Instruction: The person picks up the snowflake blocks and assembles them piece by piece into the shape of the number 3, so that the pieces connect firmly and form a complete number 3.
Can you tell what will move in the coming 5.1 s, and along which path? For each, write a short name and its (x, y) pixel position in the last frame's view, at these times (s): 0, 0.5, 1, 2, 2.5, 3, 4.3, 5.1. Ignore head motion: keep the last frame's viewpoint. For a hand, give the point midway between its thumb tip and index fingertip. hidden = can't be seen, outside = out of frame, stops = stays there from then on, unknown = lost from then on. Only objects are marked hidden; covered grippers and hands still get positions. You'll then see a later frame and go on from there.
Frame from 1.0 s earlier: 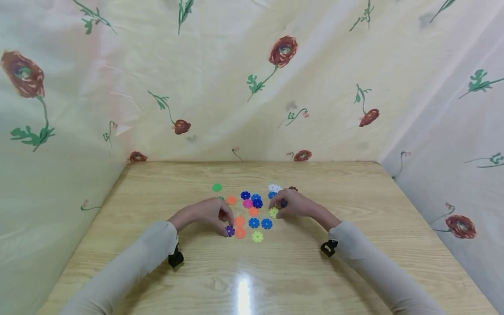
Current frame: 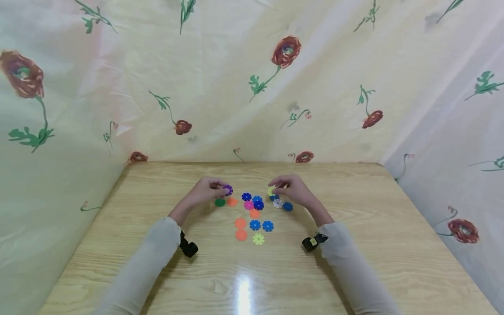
purple snowflake block: (228, 190) (239, 174) (249, 171) (252, 173) (253, 173) (253, 172) (249, 171) (247, 171)
yellow snowflake block: (271, 191) (264, 174) (263, 171) (261, 171) (260, 171) (259, 171) stops
blue snowflake block: (268, 226) (268, 226) (268, 226) (268, 226) (268, 226) (268, 226) (268, 226) (268, 201)
left hand: (237, 191) (248, 173) (257, 168) (261, 171) (261, 171) (261, 169) (257, 169) (255, 168)
right hand: (279, 188) (274, 172) (273, 170) (271, 170) (270, 170) (270, 169) (274, 223) (274, 200)

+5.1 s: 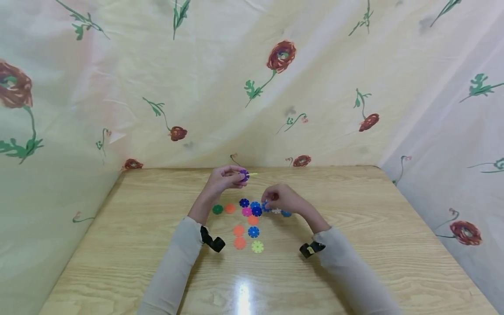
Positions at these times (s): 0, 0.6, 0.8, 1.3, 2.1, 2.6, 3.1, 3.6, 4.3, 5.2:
blue snowflake block: (266, 207) (265, 172) (263, 172) (261, 172) (260, 174) (259, 172) (258, 173) (257, 174) (252, 177) (247, 173)
right hand: (272, 205) (275, 172) (274, 171) (272, 171) (269, 171) (267, 170) (266, 171) (265, 171) (263, 175) (263, 242)

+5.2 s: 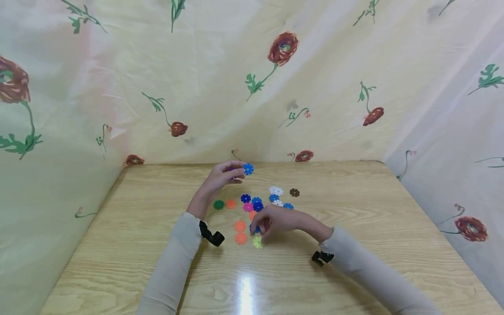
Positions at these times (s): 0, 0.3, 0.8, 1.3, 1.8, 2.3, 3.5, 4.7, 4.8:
yellow snowflake block: (258, 242) (258, 242) (261, 227) (265, 178) (264, 164) (263, 164) (262, 164) (258, 164) (257, 164)
left hand: (252, 168) (253, 167) (255, 159) (255, 159) (258, 159) (259, 160) stops
right hand: (265, 239) (265, 245) (269, 228) (270, 178) (273, 164) (272, 164) (270, 163) (266, 163) (265, 163)

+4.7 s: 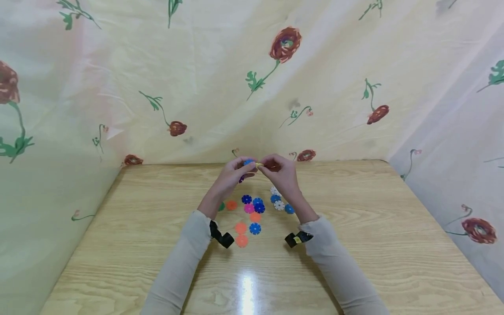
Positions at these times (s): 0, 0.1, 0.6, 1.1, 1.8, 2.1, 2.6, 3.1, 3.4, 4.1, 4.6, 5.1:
blue snowflake block: (255, 228) (255, 228) (255, 228) (255, 228) (256, 229) (255, 229) (255, 226) (259, 187) (264, 168) stops
right hand: (267, 164) (266, 164) (266, 171) (262, 224) (265, 229) (264, 229) (264, 226) (266, 187) (272, 167) stops

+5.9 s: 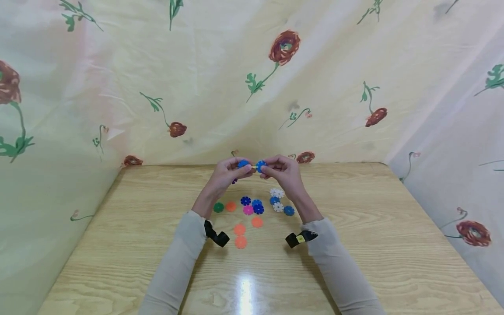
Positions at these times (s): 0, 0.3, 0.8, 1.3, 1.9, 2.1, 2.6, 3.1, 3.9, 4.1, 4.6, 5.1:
blue snowflake block: (244, 164) (245, 165) (247, 165) (242, 170) (234, 166) (233, 166) (233, 166) (234, 167) (231, 168) (232, 168) (234, 171) (235, 172)
blue snowflake block: (261, 166) (261, 167) (264, 164) (259, 167) (251, 164) stops
orange snowflake block: (257, 222) (257, 222) (257, 222) (257, 222) (257, 222) (257, 222) (257, 222) (259, 225) (259, 178) (261, 167) (260, 162) (262, 163)
right hand: (271, 165) (270, 166) (274, 162) (270, 166) (264, 177) (262, 188) (264, 220) (267, 226) (267, 177) (269, 167) (269, 162) (270, 162)

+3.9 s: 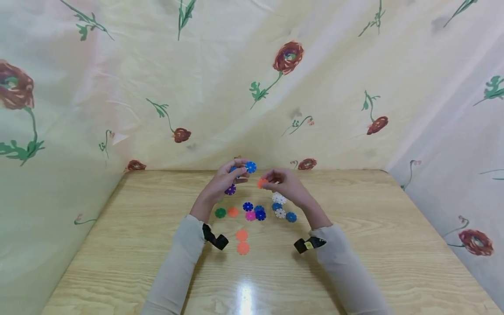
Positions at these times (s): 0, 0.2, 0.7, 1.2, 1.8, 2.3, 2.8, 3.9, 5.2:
orange snowflake block: (262, 183) (264, 173) (263, 168) (265, 168) (263, 168) (264, 168) (262, 168) (255, 171) (252, 170)
right hand: (269, 183) (272, 173) (272, 167) (273, 167) (271, 168) (270, 168) (269, 168) (264, 172) (269, 205)

